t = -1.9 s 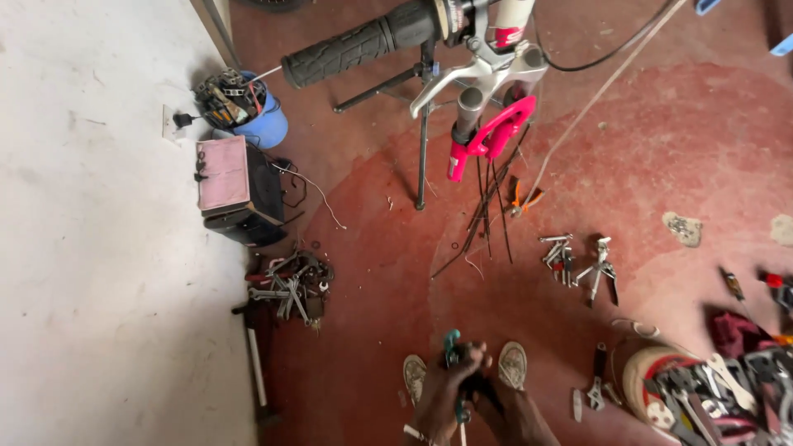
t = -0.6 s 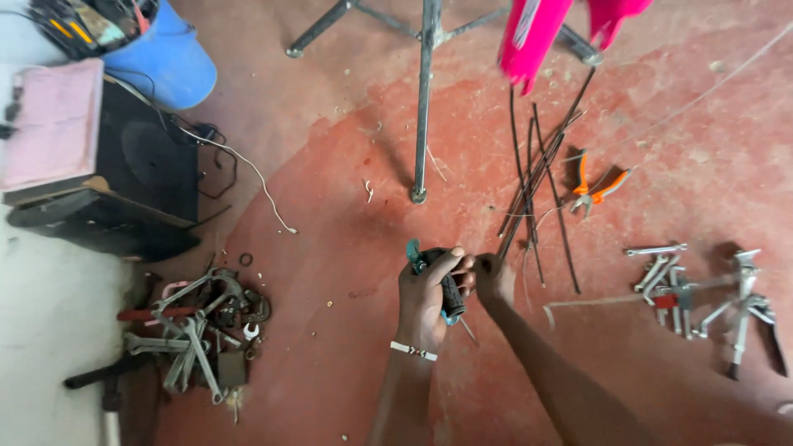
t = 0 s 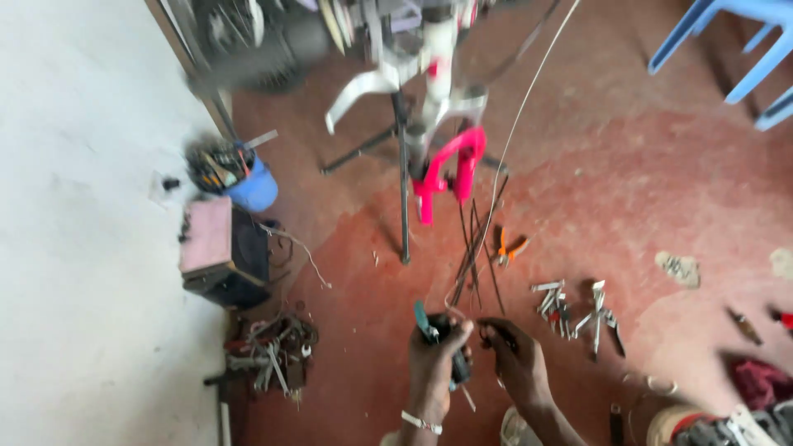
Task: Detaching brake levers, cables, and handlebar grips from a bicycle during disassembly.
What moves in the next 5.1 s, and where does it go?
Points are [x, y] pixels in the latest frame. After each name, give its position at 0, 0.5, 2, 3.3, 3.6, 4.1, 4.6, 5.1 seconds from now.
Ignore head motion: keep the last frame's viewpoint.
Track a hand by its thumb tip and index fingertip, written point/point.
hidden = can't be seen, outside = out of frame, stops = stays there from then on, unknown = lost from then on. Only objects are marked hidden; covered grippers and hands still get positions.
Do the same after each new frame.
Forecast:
teal T-handle hex wrench: [426, 326] [572, 288] outside outside outside outside outside outside
black rubber handlebar grip: [457, 362] [645, 371] hidden hidden hidden hidden hidden outside
black bicycle handlebar with brake levers: [403, 12] [403, 12] [452, 24] [442, 13] [443, 9] [437, 15] [432, 4] outside
small black spacer ring: [484, 334] [641, 298] outside outside outside hidden hidden hidden
left hand: [469, 319]/[453, 322] [685, 290]/[663, 308] outside outside outside outside outside outside
right hand: [487, 327]/[478, 324] [669, 314]/[656, 288] outside outside outside outside outside outside

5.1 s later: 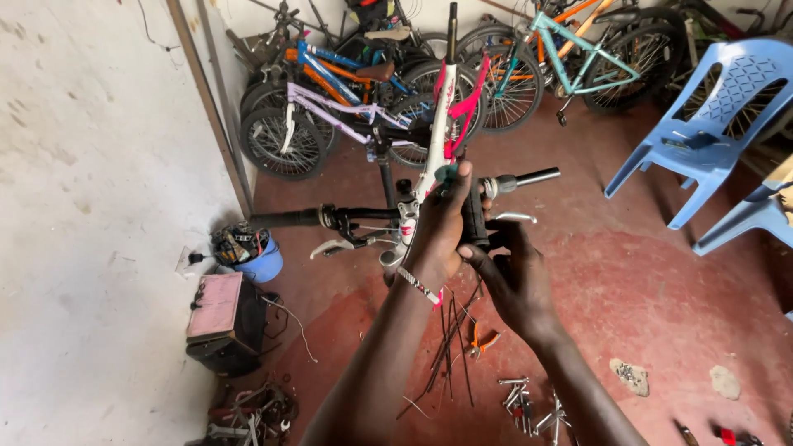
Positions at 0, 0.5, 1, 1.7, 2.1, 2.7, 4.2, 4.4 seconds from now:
teal T-handle hex wrench: [444, 177] [518, 220] [568, 379] outside outside outside outside [448, 420]
black rubber handlebar grip: [473, 217] [533, 269] [561, 436] outside outside outside outside outside
left hand: [473, 164]/[480, 193] [557, 223]/[538, 234] [583, 412]/[593, 399] outside outside outside outside/[475, 430] [469, 428]/[463, 426]
right hand: [463, 250]/[481, 226] [532, 292]/[528, 279] outside/[550, 442] outside outside outside outside outside

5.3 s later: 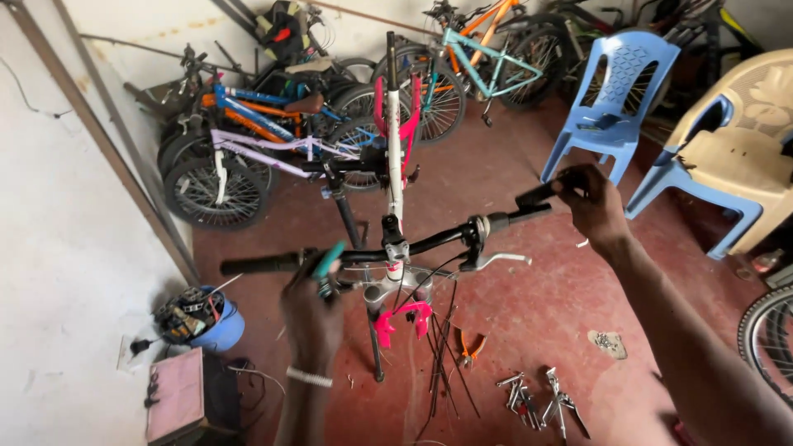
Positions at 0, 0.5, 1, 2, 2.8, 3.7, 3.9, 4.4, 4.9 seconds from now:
teal T-handle hex wrench: [327, 268] [384, 237] [397, 249] [400, 251] [398, 248] stops
black rubber handlebar grip: [545, 192] [596, 217] [589, 244] [554, 243] [534, 248] [524, 240] [524, 240] [524, 240] [509, 228]
small silver Allen key: [582, 243] [625, 270] [621, 288] [580, 296] hidden hidden hidden hidden hidden
left hand: [334, 275]/[334, 253] [398, 238]/[391, 247] [409, 248]/[403, 248] [405, 248]/[417, 243] [417, 250]/[405, 247] [411, 245]/[410, 245] [411, 249]/[414, 245] [417, 247]/[405, 249] [417, 246]/[403, 244]
right hand: [558, 179]/[565, 178] [611, 217]/[610, 208] [584, 245]/[586, 240] [555, 242]/[561, 250] [591, 162]/[544, 163] [646, 150]/[584, 153] [649, 154]/[614, 156] [600, 154]/[553, 169] [513, 170]/[516, 173]

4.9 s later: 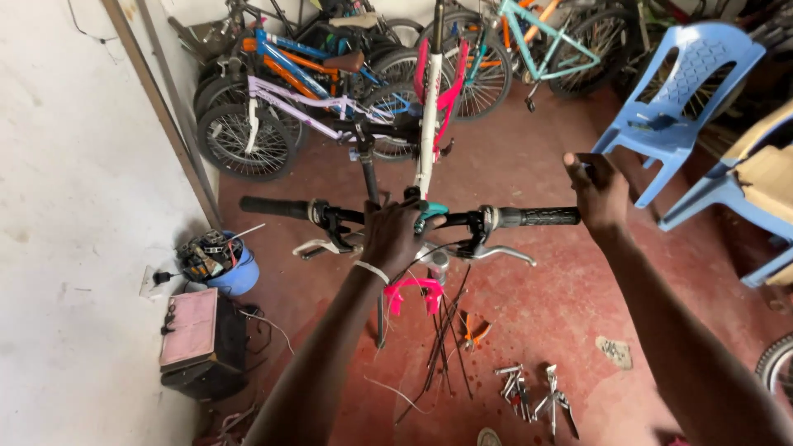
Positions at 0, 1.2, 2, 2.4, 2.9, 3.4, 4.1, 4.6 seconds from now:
teal T-handle hex wrench: [429, 214] [366, 189] [340, 238] [319, 316] [283, 275] [256, 258] [264, 265] [270, 297]
black rubber handlebar grip: [549, 216] [527, 162] [527, 162] [527, 162] [527, 162] [527, 162] [527, 162] [535, 153]
black bicycle handlebar with brake levers: [411, 221] [404, 229] [441, 212] [437, 222] [440, 223] [435, 222] [439, 222] [445, 223]
left hand: [447, 220]/[432, 216] [375, 176]/[397, 186] [352, 266]/[342, 254] [344, 317]/[349, 325] [316, 272]/[305, 297] [292, 249]/[288, 270] [269, 257]/[257, 252] [286, 286]/[275, 275]
right hand: [562, 154]/[564, 158] [468, 237]/[466, 236] [475, 219]/[469, 206] [450, 221]/[434, 193] [441, 232]/[436, 204] [436, 236]/[429, 205] [450, 227]/[447, 195] [545, 148]/[548, 154]

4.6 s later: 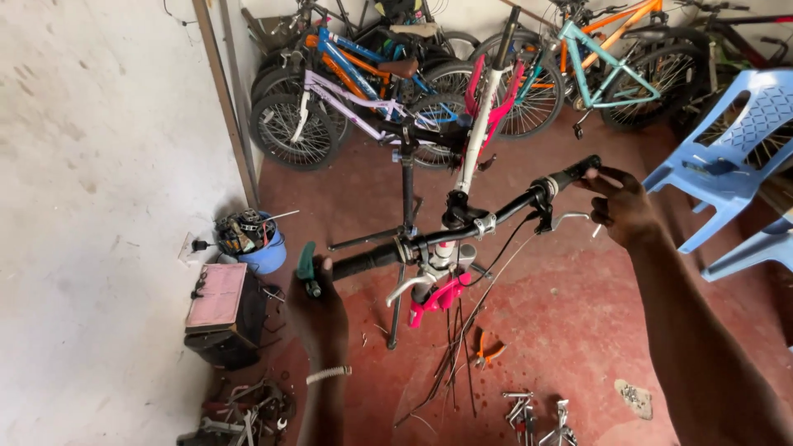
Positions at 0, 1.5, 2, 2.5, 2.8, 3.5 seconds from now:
teal T-handle hex wrench: [307, 269] [280, 217] [249, 226] [384, 223] [391, 210] [449, 203]
black rubber handlebar grip: [584, 168] [601, 207] [577, 188] stops
black bicycle handlebar with brake levers: [483, 224] [463, 224] [459, 220] stops
small silver Allen key: [596, 230] [606, 260] [630, 268] [556, 268] [509, 269] [479, 225]
left hand: [324, 261]/[315, 250] [309, 214]/[304, 198] [271, 213]/[276, 219] [410, 217]/[416, 208] [417, 209]/[425, 200] [455, 219]/[451, 222]
right hand: [592, 167]/[594, 174] [609, 208]/[622, 216] [649, 206]/[635, 223] [524, 284]/[510, 280] [513, 273]/[510, 275] [485, 235]/[482, 231]

